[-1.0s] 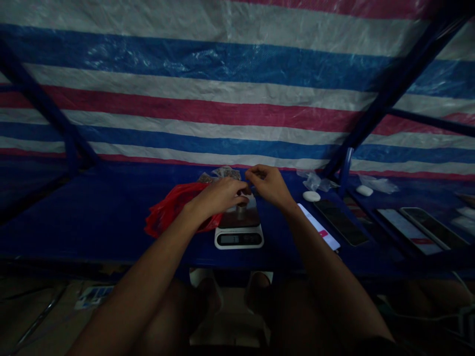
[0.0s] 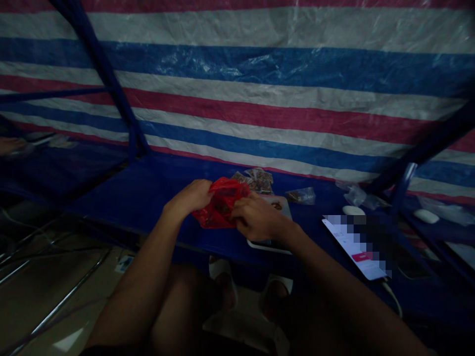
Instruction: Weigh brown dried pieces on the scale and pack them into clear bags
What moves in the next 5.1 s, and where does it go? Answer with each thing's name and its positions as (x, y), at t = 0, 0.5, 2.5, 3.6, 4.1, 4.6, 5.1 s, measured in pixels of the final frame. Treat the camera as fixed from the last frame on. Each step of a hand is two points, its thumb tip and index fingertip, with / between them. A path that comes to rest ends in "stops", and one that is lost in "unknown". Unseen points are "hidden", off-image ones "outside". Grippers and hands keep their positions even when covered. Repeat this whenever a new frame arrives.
left hand: (215, 193)/(216, 198) (211, 205)/(214, 201) (211, 207)/(213, 201) (222, 218)/(222, 212) (222, 210)/(225, 200) (225, 211)/(227, 203) (219, 207)/(220, 199)
right hand: (239, 218)/(235, 222) (232, 212)/(228, 214) (222, 215)/(221, 217) (226, 214)/(225, 218) (266, 195)/(261, 196) (282, 205)/(274, 208) (280, 199)/(270, 198)

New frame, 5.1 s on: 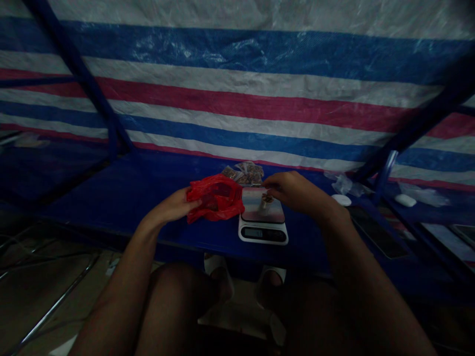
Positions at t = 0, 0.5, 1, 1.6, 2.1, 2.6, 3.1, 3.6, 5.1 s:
red plastic bag: (215, 199) (206, 197) (206, 202) (208, 205) (209, 200) (208, 199) (219, 196) stops
left hand: (208, 203)/(210, 195) (202, 209)/(204, 193) (202, 213)/(205, 199) (205, 220)/(211, 203) (204, 215)/(207, 202) (205, 208)/(206, 196) (204, 185)/(186, 172) (207, 172)/(203, 160) (254, 207)/(253, 183)
right hand: (269, 191)/(260, 191) (210, 211)/(207, 218) (210, 214)/(204, 215) (213, 210)/(209, 214) (207, 215)/(204, 220) (228, 201)/(219, 204) (268, 195)/(263, 197) (299, 170)/(291, 165) (274, 205)/(272, 190)

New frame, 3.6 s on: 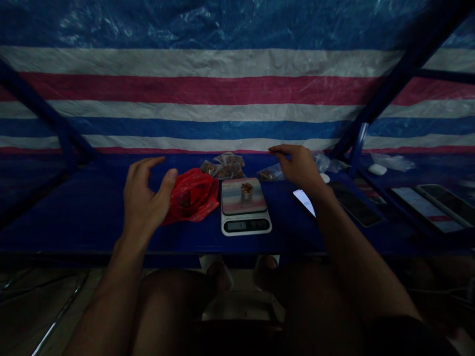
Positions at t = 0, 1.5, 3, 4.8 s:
red plastic bag: (191, 197) (191, 197) (191, 197) (166, 200)
small clear bag: (270, 173) hidden (226, 178) (169, 187)
left hand: (172, 171)/(166, 159) (232, 201)/(229, 175) (232, 192)/(225, 165) (167, 195)/(169, 198)
right hand: (275, 155)/(267, 151) (254, 195)/(251, 180) (227, 184)/(215, 167) (205, 207)/(203, 209)

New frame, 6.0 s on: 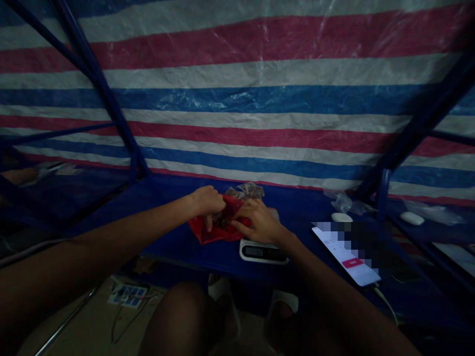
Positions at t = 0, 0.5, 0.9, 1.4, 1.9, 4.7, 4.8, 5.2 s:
red plastic bag: (217, 222) (219, 220) (218, 221) (216, 225) (216, 225) (205, 217) (207, 220) (197, 216)
small clear bag: (217, 215) (218, 211) (217, 211) (219, 207) (229, 196) (285, 205) stops
left hand: (212, 227)/(214, 215) (212, 220)/(216, 212) (210, 222)/(221, 210) (220, 226)/(233, 208) (206, 201)/(206, 193) (201, 228)/(202, 223) (202, 230)/(203, 225) (223, 211)/(226, 205)
right hand: (232, 224)/(233, 224) (238, 213)/(231, 210) (238, 211)/(232, 207) (227, 206)/(223, 204) (248, 194)/(243, 192) (228, 211)/(227, 209) (231, 215)/(229, 212) (240, 181)/(231, 180)

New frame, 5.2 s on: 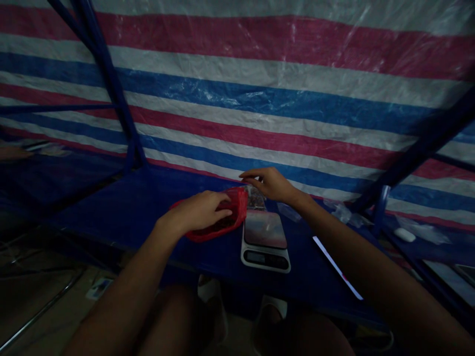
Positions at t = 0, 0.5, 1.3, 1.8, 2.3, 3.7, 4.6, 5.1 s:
small clear bag: hidden (253, 193) (228, 192) (223, 202) (230, 203) (216, 209) (226, 203) (225, 205)
left hand: (230, 213)/(232, 206) (232, 203)/(235, 200) (227, 204)/(224, 207) (224, 204)/(224, 205) (227, 209)/(225, 213) (221, 219)/(215, 207) (207, 219)/(211, 211) (237, 215)/(231, 213)
right hand: (248, 183)/(238, 181) (257, 203)/(259, 195) (227, 192)/(238, 185) (226, 210)/(223, 209) (239, 207)/(238, 208) (230, 204)/(227, 206) (239, 206)/(237, 210) (237, 218)/(232, 213)

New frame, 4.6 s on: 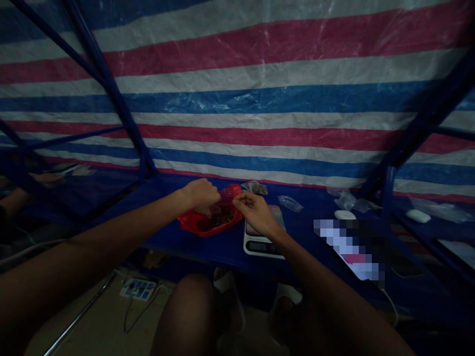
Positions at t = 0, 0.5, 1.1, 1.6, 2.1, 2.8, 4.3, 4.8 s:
small clear bag: (225, 199) (222, 200) (282, 190) stops
small clear bag: (254, 188) (254, 188) (253, 184) (254, 179) (234, 196) (232, 203) (224, 200) (226, 199)
left hand: (210, 215)/(213, 208) (232, 208)/(229, 207) (256, 183)/(248, 184) (261, 178)/(256, 181) (241, 197)/(235, 200) (237, 206)/(232, 213) (217, 211)/(216, 203) (208, 212)/(209, 207)
right hand: (234, 200)/(234, 204) (232, 210)/(228, 207) (289, 196)/(287, 198) (292, 188)/(289, 194) (234, 203)/(237, 205) (237, 211)/(238, 214) (239, 194)/(245, 206) (239, 195)/(245, 209)

